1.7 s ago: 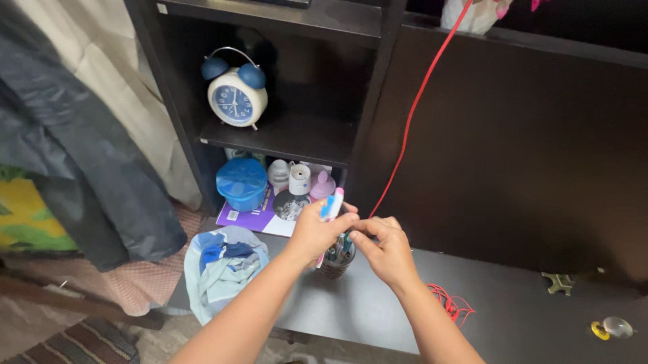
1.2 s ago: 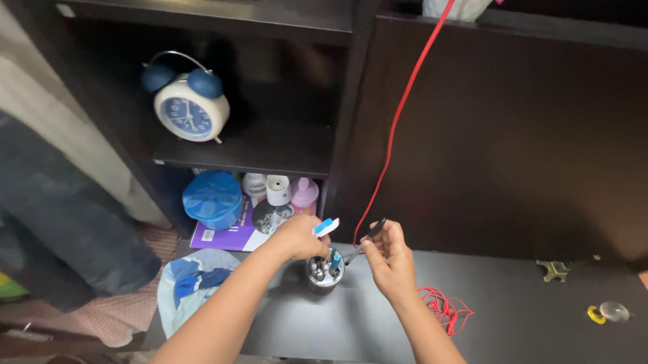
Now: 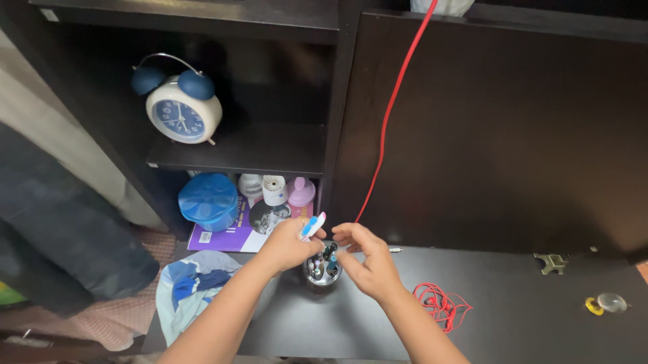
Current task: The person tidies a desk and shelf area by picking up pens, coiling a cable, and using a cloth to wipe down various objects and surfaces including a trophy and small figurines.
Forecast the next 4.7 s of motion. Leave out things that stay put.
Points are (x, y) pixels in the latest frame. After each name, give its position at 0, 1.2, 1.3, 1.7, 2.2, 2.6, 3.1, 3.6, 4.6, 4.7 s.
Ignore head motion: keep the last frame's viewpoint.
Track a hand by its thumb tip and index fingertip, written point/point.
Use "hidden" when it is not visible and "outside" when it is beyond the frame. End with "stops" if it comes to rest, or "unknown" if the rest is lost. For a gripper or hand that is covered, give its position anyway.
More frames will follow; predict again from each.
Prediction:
gold and black patterned pen holder: (321, 275) (302, 263) (299, 260) (317, 280) (318, 285) (319, 288) (325, 293) (329, 294) (324, 298) (322, 300)
pink and white pen: (315, 227) (267, 249) (269, 245) (312, 259) (328, 258) (318, 267) (328, 272) (323, 271) (323, 276) (323, 277)
blue pens: (309, 227) (260, 247) (261, 242) (302, 260) (318, 258) (308, 267) (317, 272) (312, 272) stops
left hand: (321, 247)/(321, 236) (291, 288)/(296, 231) (294, 282)/(295, 223) (312, 277)/(309, 257) (327, 269)/(315, 259) (319, 283)/(317, 264) (326, 283)/(321, 262) (326, 284)/(325, 265) (319, 288)/(324, 267) (314, 289)/(323, 269)
right hand: (340, 253)/(337, 232) (296, 286)/(304, 229) (293, 288)/(300, 228) (303, 299)/(322, 249) (326, 279)/(330, 273) (333, 268)/(330, 261) (334, 266)/(333, 259) (340, 275)/(333, 267) (343, 276)/(340, 266) (335, 287)/(331, 269)

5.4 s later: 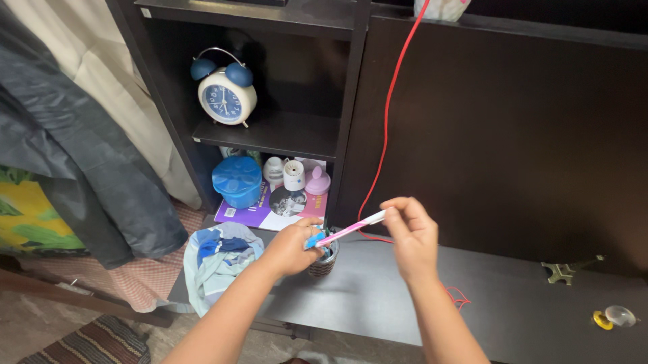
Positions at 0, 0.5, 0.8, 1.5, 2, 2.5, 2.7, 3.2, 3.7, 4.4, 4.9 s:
gold and black patterned pen holder: (323, 261) (320, 261) (320, 260) (319, 261) (318, 261) (318, 255) (315, 258) (312, 260) stops
pink and white pen: (350, 229) (337, 239) (332, 240) (328, 244) (331, 238) (331, 238) (331, 238) (331, 238) hidden hidden hidden
blue pens: (313, 241) (314, 242) (313, 240) (313, 238) (298, 234) (278, 267) (273, 268) (283, 250) (298, 251) (307, 237) (300, 235)
clear grey pen: hidden hidden hidden hidden hidden hidden hidden (289, 221) (304, 220) (330, 236) (316, 236)
left hand: (320, 253)/(322, 241) (319, 254)/(321, 243) (319, 250)/(323, 239) (324, 250)/(325, 241) (317, 240)/(316, 230) (299, 237)/(302, 249) (294, 240)/(294, 249) (289, 216)/(294, 216) (303, 216)/(318, 207) (308, 247)/(313, 228) (305, 246)/(306, 224)
right hand: (389, 209)/(383, 206) (351, 225)/(351, 222) (338, 227)/(340, 224) (332, 247)/(328, 240) (342, 260)/(342, 233) (311, 276)/(332, 243) (324, 273)/(335, 230) (323, 265)/(324, 263) (305, 239)/(307, 227) (333, 238)/(336, 222) (319, 241)/(317, 229)

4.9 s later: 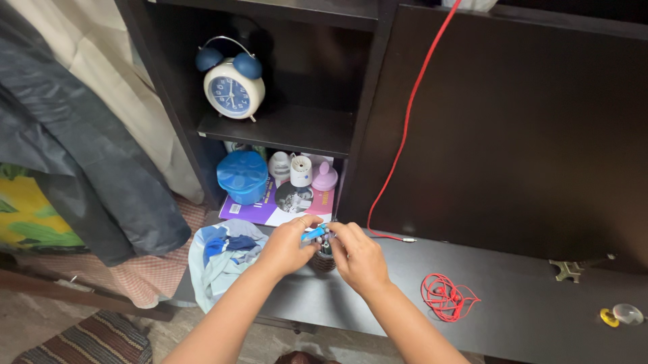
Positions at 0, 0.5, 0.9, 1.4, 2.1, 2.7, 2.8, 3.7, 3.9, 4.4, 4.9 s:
gold and black patterned pen holder: (323, 258) (326, 257) (324, 259) (322, 258) (327, 248) (326, 249) (326, 249) (330, 252) (328, 252) (329, 250) (326, 155)
blue pens: (312, 235) (306, 233) (305, 227) (293, 232) (295, 246) (299, 239) (299, 238) (310, 230) (304, 233) (301, 235) (264, 91)
left hand: (317, 246)/(318, 223) (321, 241)/(319, 224) (316, 235)/(315, 229) (303, 241)/(306, 237) (306, 254)/(311, 242) (309, 247)/(312, 240) (308, 245)/(311, 235) (322, 239)/(319, 229) (315, 240)/(310, 227) (309, 240)/(310, 235) (304, 120)/(303, 116)
right hand: (333, 241)/(331, 229) (348, 254)/(333, 237) (339, 255)/(325, 238) (344, 254)/(345, 226) (331, 264)/(345, 213) (331, 267)/(349, 214) (331, 270)/(351, 217) (334, 252)/(344, 229) (334, 269)/(351, 228) (316, 266)/(333, 230) (304, 164)/(332, 110)

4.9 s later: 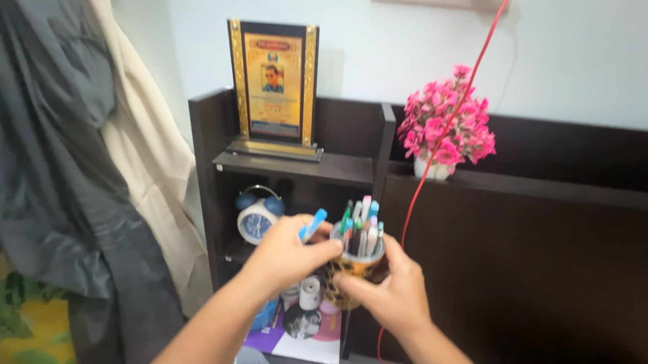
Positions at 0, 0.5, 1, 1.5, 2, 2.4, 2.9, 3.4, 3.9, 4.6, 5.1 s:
gold and black patterned pen holder: (353, 271) (336, 145) (344, 143) (353, 151) stops
blue pens: (312, 226) (295, 119) (313, 118) (308, 162) (303, 302) (315, 315) (303, 315) (309, 322) (307, 318) (308, 308) (307, 308)
left hand: (339, 247)/(336, 242) (332, 131)/(334, 121) (335, 137)/(332, 122) (327, 135)/(333, 137) (275, 263)/(292, 279) (277, 288)/(292, 291) (263, 291)/(296, 282) (268, 307)/(294, 304) (289, 316)/(295, 319) (296, 315)/(296, 310) (293, 316)/(294, 313)
right hand: (338, 278)/(356, 239) (317, 142)/(361, 118) (348, 154)/(358, 118) (345, 202)/(344, 187) (321, 314)/(316, 306) (330, 321)/(330, 310) (331, 325)/(329, 316) (332, 331)/(330, 328) (324, 321)/(324, 314) (320, 312)/(328, 299) (322, 317)/(328, 303)

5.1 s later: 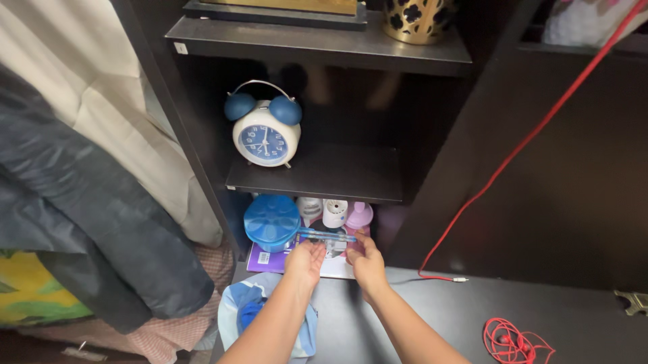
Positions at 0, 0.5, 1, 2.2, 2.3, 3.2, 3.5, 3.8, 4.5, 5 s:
coiled red earphone cable: (512, 342) (512, 342) (512, 342) (491, 314) (496, 312) (406, 298) (356, 295) (317, 272) (271, 222) (273, 223)
left hand: (311, 244)/(312, 240) (339, 247)/(340, 247) (425, 267)/(417, 261) (501, 304)/(495, 312) (507, 298)/(507, 310) (398, 284)/(424, 287) (339, 279)/(370, 280) (294, 254)/(329, 255) (263, 240)/(246, 228) (271, 244)/(255, 231)
right hand: (350, 252)/(354, 233) (386, 291)/(389, 274) (495, 313)/(489, 303) (536, 322)/(537, 320) (539, 319)/(539, 315) (427, 300)/(427, 294) (369, 294)/(369, 289) (324, 267)/(325, 262) (278, 214)/(282, 207) (291, 221)/(296, 208)

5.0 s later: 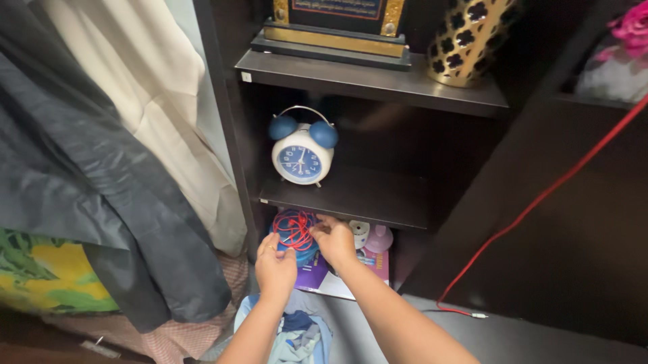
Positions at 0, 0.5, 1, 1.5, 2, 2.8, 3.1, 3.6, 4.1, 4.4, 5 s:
Eiffel Tower figurine: outside outside outside outside outside (590, 336) (486, 331) (358, 317) (310, 301) (324, 316) hidden
small glass globe with yellow base: outside outside outside outside outside outside (511, 344) (496, 341) (480, 337) stops
blue patterned cloth: (296, 334) (296, 334) (296, 334) (296, 334) (296, 334) (296, 334) (296, 334) (296, 334) (264, 316) (343, 338) (422, 309)
left hand: (291, 250)/(277, 235) (331, 255)/(323, 240) (520, 333)/(513, 325) outside outside outside outside/(544, 304) (380, 312)/(384, 308) (307, 313)/(314, 298) (332, 314)/(342, 302) (418, 316)/(391, 290)
right hand: (312, 230)/(317, 217) (368, 279)/(366, 269) (601, 354)/(599, 344) outside outside outside (517, 360)/(521, 340) (451, 344)/(476, 318) outside/(281, 324) (358, 347)/(363, 329) (425, 337)/(414, 330)

